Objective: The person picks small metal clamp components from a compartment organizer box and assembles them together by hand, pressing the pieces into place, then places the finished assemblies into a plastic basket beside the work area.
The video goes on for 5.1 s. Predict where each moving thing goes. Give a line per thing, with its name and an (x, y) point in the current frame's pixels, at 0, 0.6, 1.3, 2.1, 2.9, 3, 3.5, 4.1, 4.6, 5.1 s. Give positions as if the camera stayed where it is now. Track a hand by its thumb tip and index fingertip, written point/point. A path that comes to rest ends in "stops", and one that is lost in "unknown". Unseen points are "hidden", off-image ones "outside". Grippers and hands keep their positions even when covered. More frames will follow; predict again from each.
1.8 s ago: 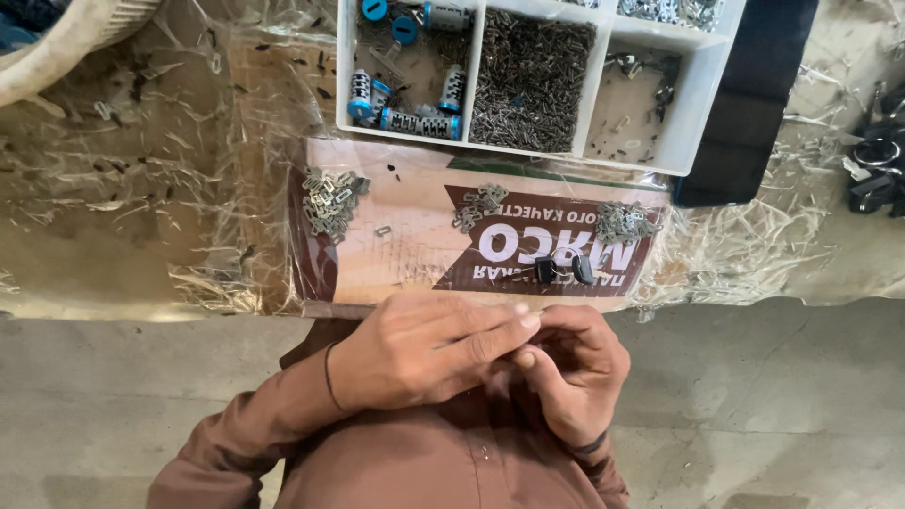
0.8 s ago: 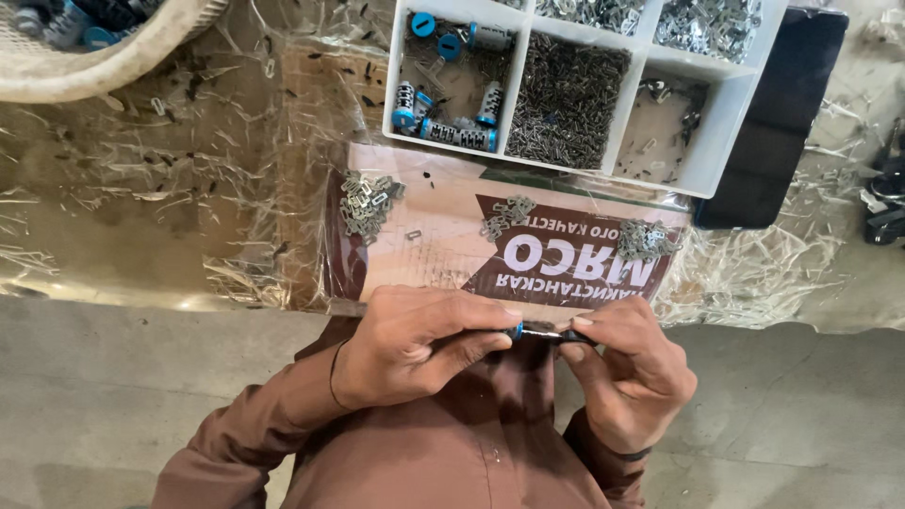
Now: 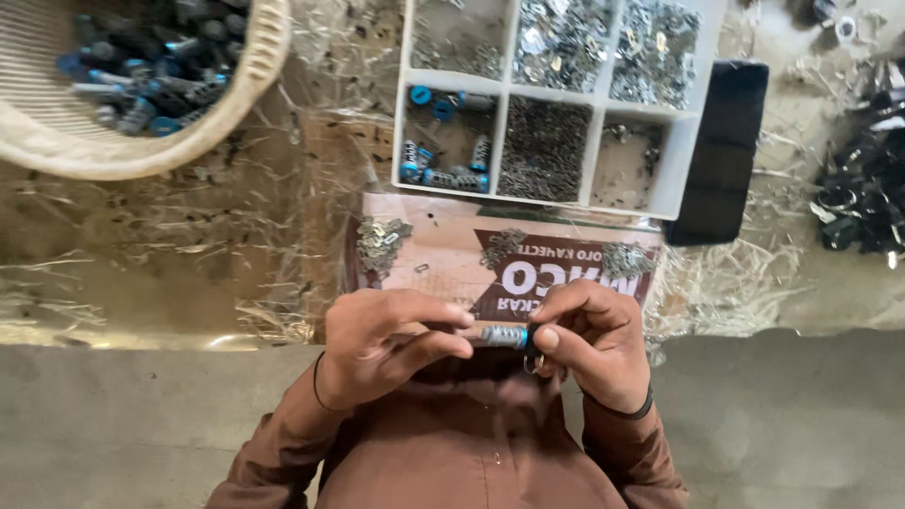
grey lock cylinder with blue cap: (505, 336) (497, 326) (473, 303) (510, 321) (500, 317) (473, 304) (359, 271) (452, 308) (491, 330) (495, 382)
black-headed keys on a ring: (536, 344) (530, 324) (575, 306) (566, 296) stops
left hand: (463, 343)/(453, 307) (490, 346)/(489, 304) (470, 317)/(466, 293) (499, 340)/(509, 298) (494, 333)/(495, 289) (465, 315)/(467, 284) (351, 281)/(342, 270) (443, 322)/(445, 308) (480, 341)/(487, 317) (485, 396)/(516, 303)
right hand: (543, 330)/(544, 319) (522, 332)/(532, 316) (565, 299)/(569, 291) (522, 343)/(519, 314) (559, 322)/(569, 317) (525, 327)/(535, 322) (420, 341)/(428, 294) (508, 355)/(505, 348) (510, 339)/(530, 337) (504, 369)/(505, 358)

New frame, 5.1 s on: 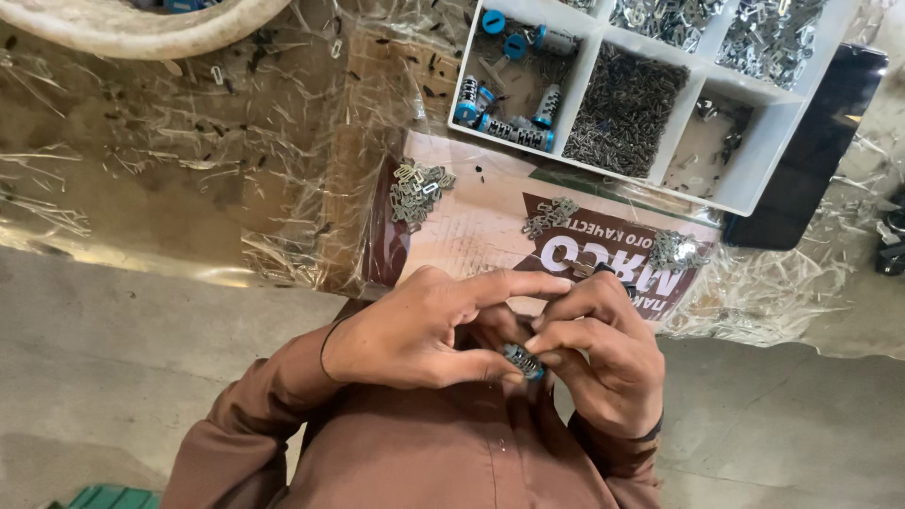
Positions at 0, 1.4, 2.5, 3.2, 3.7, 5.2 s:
grey lock cylinder with blue cap: (523, 362) (534, 325) (548, 296) hidden hidden hidden
black-headed keys on a ring: (600, 271) (600, 271) (584, 302) hidden hidden hidden
left hand: (512, 375)/(563, 281) (519, 332)/(542, 310) (533, 309)/(548, 279) (469, 258)/(462, 229) (468, 255)/(458, 230) (519, 309)/(524, 275)
right hand: (530, 348)/(536, 337) (612, 295)/(649, 278) (571, 312)/(586, 287) (719, 315)/(754, 250) (525, 326)/(547, 299) (541, 280)/(568, 249)

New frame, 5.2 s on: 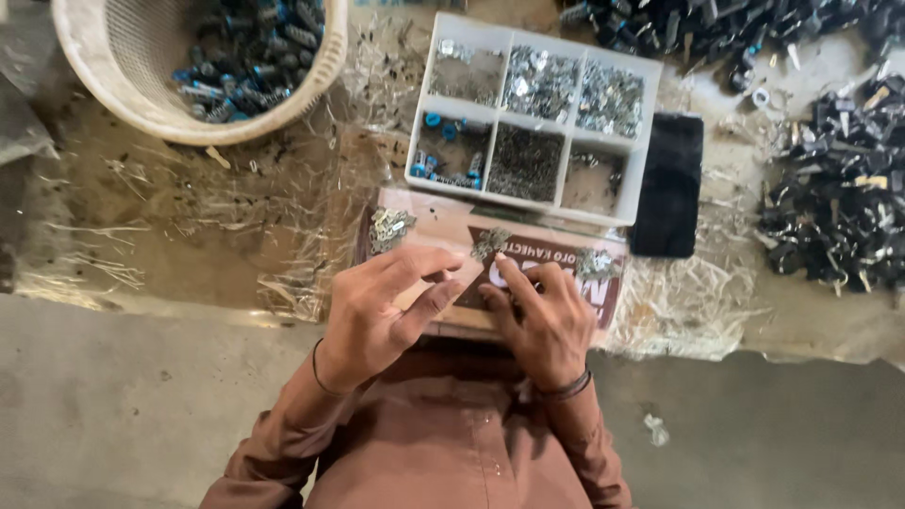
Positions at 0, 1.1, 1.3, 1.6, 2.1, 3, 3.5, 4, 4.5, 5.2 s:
grey lock cylinder with blue cap: (420, 163) (519, 150) (547, 190) (534, 177) (517, 115) (513, 118) (508, 109) (504, 110) (506, 102) (507, 114)
left hand: (455, 285)/(453, 255) (510, 175)/(513, 146) (538, 209)/(535, 179) (516, 209)/(537, 148) (509, 148)/(523, 94) (503, 152)/(518, 106) (500, 147)/(512, 94) (500, 145)/(511, 95) (501, 141)/(510, 87) (497, 144)/(515, 94)
right hand: (490, 292)/(504, 262) (560, 242)/(576, 224) (552, 212)/(562, 194) (536, 207)/(548, 178) (536, 129)/(541, 115) (530, 150)/(537, 141) (531, 124)/(535, 125) (520, 139)/(528, 128) (532, 128)/(532, 115) (521, 153)/(524, 141)

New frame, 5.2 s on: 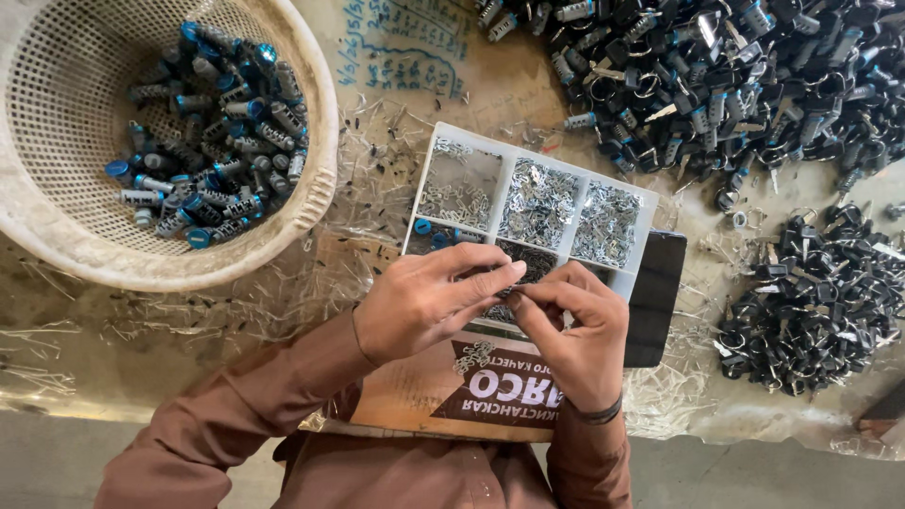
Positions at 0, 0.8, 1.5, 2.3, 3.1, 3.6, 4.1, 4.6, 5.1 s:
left hand: (492, 300)/(519, 267) (502, 315)/(516, 267) (502, 311)/(517, 267) (506, 305)/(514, 259) (499, 305)/(513, 263) (500, 305)/(520, 264) (499, 303)/(518, 260) (482, 321)/(519, 264) (498, 303)/(513, 260)
right hand: (514, 301)/(519, 289) (522, 304)/(529, 289) (535, 294)/(558, 269) (526, 268)/(531, 258) (528, 289)/(535, 279) (518, 293)/(527, 281) (521, 289)/(526, 282) (514, 291)/(523, 278) (527, 277)/(545, 267)

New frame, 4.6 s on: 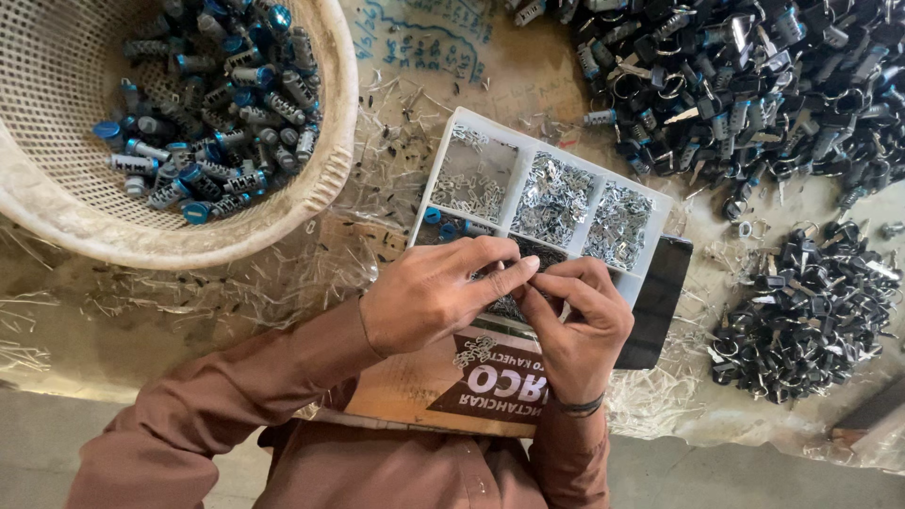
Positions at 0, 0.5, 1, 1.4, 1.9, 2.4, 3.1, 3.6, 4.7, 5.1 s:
grey lock cylinder with blue cap: (519, 288) (518, 280) (517, 281) (516, 282) (516, 285) (516, 285) (501, 298) (500, 304) outside (519, 459)
black-headed keys on a ring: hidden hidden hidden hidden hidden hidden hidden (857, 355) (660, 395) (660, 395)
left hand: (487, 316)/(532, 262) (506, 299)/(527, 257) (512, 301)/(527, 255) (506, 302)/(524, 255) (508, 306)/(524, 260) (513, 304)/(523, 260) (495, 317)/(512, 278) (496, 319)/(509, 278) outside/(569, 493) (512, 474)/(526, 439)
right hand: (521, 288)/(531, 275) (536, 275)/(555, 265) (524, 268)/(533, 257) (534, 288)/(539, 280) (532, 286)/(537, 281) (538, 279)/(547, 275) (792, 296)/(829, 272) (850, 338)/(853, 337) (546, 470)/(561, 449) (500, 460)/(526, 443)

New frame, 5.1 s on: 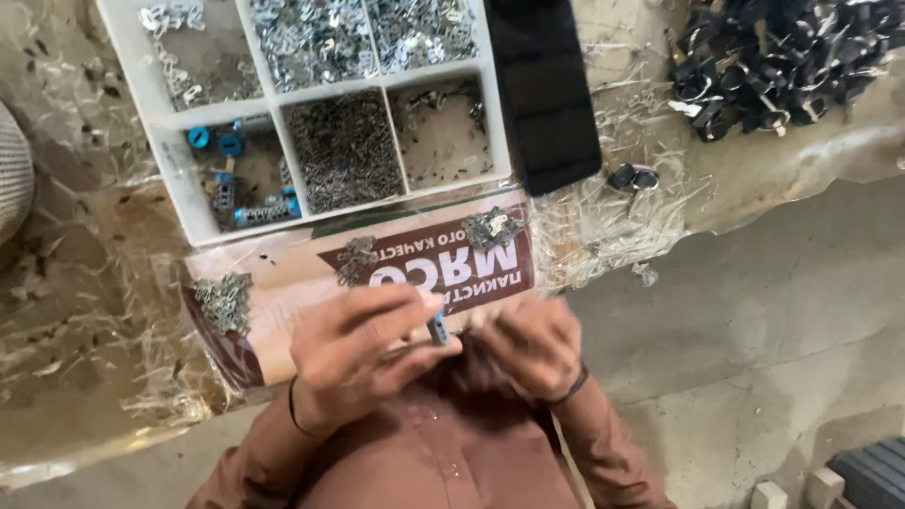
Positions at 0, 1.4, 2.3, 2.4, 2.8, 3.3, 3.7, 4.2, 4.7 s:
grey lock cylinder with blue cap: (437, 327) (441, 345) (375, 372) (352, 377) (189, 382) (344, 372) (397, 351) (403, 343) (405, 357)
left hand: (444, 347)/(426, 301) (436, 364)/(429, 323) (379, 388)/(359, 362) (354, 395)/(325, 364) (221, 398)/(155, 371) (353, 390)/(317, 353) (398, 378)/(379, 334) (397, 358)/(390, 326) (407, 377)/(390, 340)
right hand: (472, 339)/(479, 308) (468, 337)/(471, 326) (432, 385)/(420, 335) (396, 388)/(390, 332) (302, 361)/(286, 281) (409, 352)/(405, 349) (446, 344)/(448, 341) (424, 333)/(428, 323) (440, 333)/(446, 305)

